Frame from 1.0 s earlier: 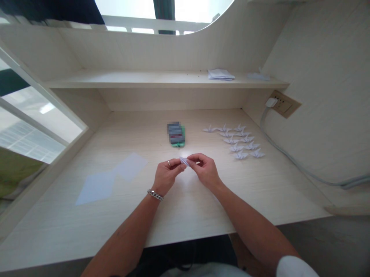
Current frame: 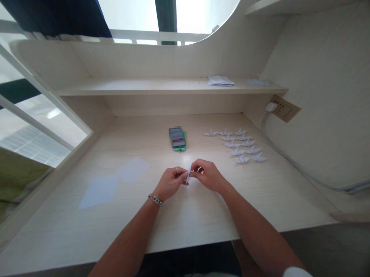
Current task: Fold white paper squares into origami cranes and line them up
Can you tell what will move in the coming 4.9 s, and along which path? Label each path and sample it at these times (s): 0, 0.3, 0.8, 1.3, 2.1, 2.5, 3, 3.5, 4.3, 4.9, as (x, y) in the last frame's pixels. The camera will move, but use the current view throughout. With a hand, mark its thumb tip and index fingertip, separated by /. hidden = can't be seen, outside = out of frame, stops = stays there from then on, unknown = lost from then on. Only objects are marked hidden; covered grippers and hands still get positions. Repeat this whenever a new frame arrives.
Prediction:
white origami crane: (188, 175) (188, 175) (187, 172) (185, 169) (185, 167) (188, 166) (188, 169) stops
left hand: (191, 174)/(191, 179) (191, 173)/(190, 178) (190, 171)/(189, 173) (188, 167)/(187, 170) (186, 165)/(185, 167) (188, 168)/(182, 167) (190, 171)/(185, 168) (190, 171)/(185, 170) (191, 172)/(189, 172) (189, 169)/(187, 171)
right hand: (190, 174)/(191, 173) (191, 174)/(190, 174) (190, 170)/(187, 171) (189, 169)/(186, 169) (186, 166)/(187, 167) (190, 163)/(190, 166) (189, 166)/(190, 165) (193, 164)/(190, 165) (190, 167)/(192, 172) (188, 166)/(189, 171)

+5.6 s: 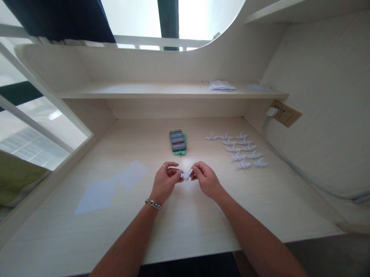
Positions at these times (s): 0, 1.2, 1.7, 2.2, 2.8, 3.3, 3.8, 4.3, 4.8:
white origami crane: (187, 175) (190, 179) (189, 173) (190, 172) (187, 167) (190, 165) (196, 161) (212, 143) (212, 143)
left hand: (185, 171)/(179, 168) (190, 177)/(186, 186) (184, 172)/(183, 179) (185, 172)/(182, 178) (184, 168)/(182, 178) (188, 170)/(187, 180) (186, 168)/(182, 186) (191, 176)/(187, 186) (192, 177)/(187, 188)
right hand: (193, 167)/(192, 171) (191, 177)/(192, 185) (194, 171)/(193, 179) (196, 170)/(196, 178) (197, 167)/(200, 172) (192, 168)/(194, 172) (199, 162)/(201, 165) (216, 145)/(214, 146) (215, 145)/(216, 145)

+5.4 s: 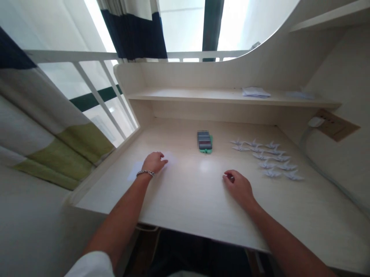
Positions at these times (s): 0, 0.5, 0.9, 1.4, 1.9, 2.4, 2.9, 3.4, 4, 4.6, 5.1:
white paper square: (164, 162) (172, 165) (208, 189) (218, 193) (217, 197) (219, 195) (223, 200) (222, 194) (218, 183) stops
left hand: (169, 162)/(166, 159) (169, 162)/(166, 156) (200, 175)/(194, 170) (190, 190)/(188, 186) (203, 188)/(198, 181) (198, 189)/(195, 182) (211, 208)/(215, 208) (210, 198)/(209, 200) (207, 187)/(203, 185) stops
right hand: (226, 177)/(226, 175) (226, 176)/(225, 174) (213, 184)/(213, 187) (223, 187)/(223, 192) (223, 189)/(221, 192) (227, 194)/(225, 190) (234, 202)/(234, 194) (229, 201)/(226, 200) (226, 191)/(230, 191) (227, 189)/(230, 195) (227, 188)/(230, 195)

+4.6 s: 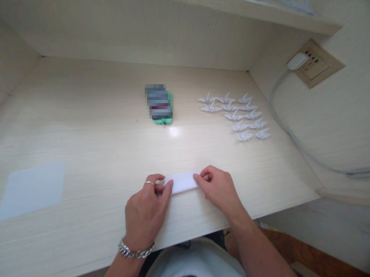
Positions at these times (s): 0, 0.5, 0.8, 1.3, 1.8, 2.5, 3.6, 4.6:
left hand: (169, 183)/(162, 179) (169, 182)/(162, 180) (170, 182)/(162, 182) (169, 182)/(163, 188) (170, 182)/(162, 188) (170, 182)/(165, 184) (170, 183)/(165, 185) (173, 207)/(179, 189)
right hand: (197, 175)/(200, 180) (197, 174)/(200, 180) (197, 175)/(200, 181) (197, 176)/(200, 181) (197, 174)/(199, 179) (196, 175)/(200, 180) (176, 216)/(179, 188) (178, 215)/(178, 187)

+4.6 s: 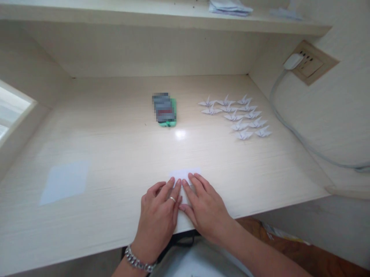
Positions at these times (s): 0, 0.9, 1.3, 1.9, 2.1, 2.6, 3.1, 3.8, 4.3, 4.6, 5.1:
white paper square: (185, 177) (183, 179) (176, 180) (181, 182) (182, 183) (187, 185) (197, 185) (179, 178) (174, 164) (166, 159) (171, 158)
left hand: (177, 198)/(183, 183) (176, 201)/(183, 185) (165, 206)/(171, 190) (166, 209)/(176, 193) (167, 209)/(175, 193) (176, 203)/(180, 194) (188, 192)/(185, 195) (175, 179)/(179, 179) (168, 156)/(167, 156) (160, 150)/(159, 152) (165, 154)/(165, 155)
right hand: (182, 206)/(182, 181) (177, 217)/(181, 186) (173, 216)/(174, 190) (174, 216)/(174, 190) (173, 215)/(174, 190) (197, 207)/(195, 186) (204, 194)/(200, 185) (185, 175)/(180, 171) (175, 156)/(174, 158) (177, 150)/(174, 154) (175, 152)/(175, 153)

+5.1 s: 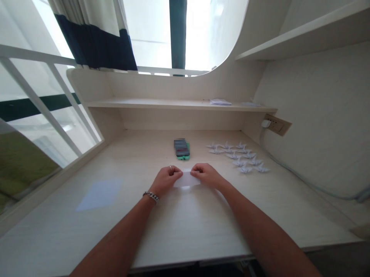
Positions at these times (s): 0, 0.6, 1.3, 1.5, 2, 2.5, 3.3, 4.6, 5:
white paper square: (187, 179) (192, 179) (191, 165) (187, 169) (189, 183) (191, 174) (192, 171) (183, 179) (186, 183)
left hand: (183, 174)/(183, 177) (185, 173)/(184, 176) (179, 167)/(177, 165) (186, 171)/(184, 169) (188, 177)/(186, 179) (191, 168)/(188, 170) (181, 168)/(178, 172) (187, 174)/(185, 174) (191, 176)/(191, 176)
right hand: (191, 174)/(190, 177) (196, 171)/(197, 173) (198, 166)/(200, 163) (193, 173)/(192, 170) (193, 167)/(193, 169) (195, 165)/(198, 167) (197, 164)/(200, 167) (190, 172)/(192, 173) (193, 177)/(193, 176)

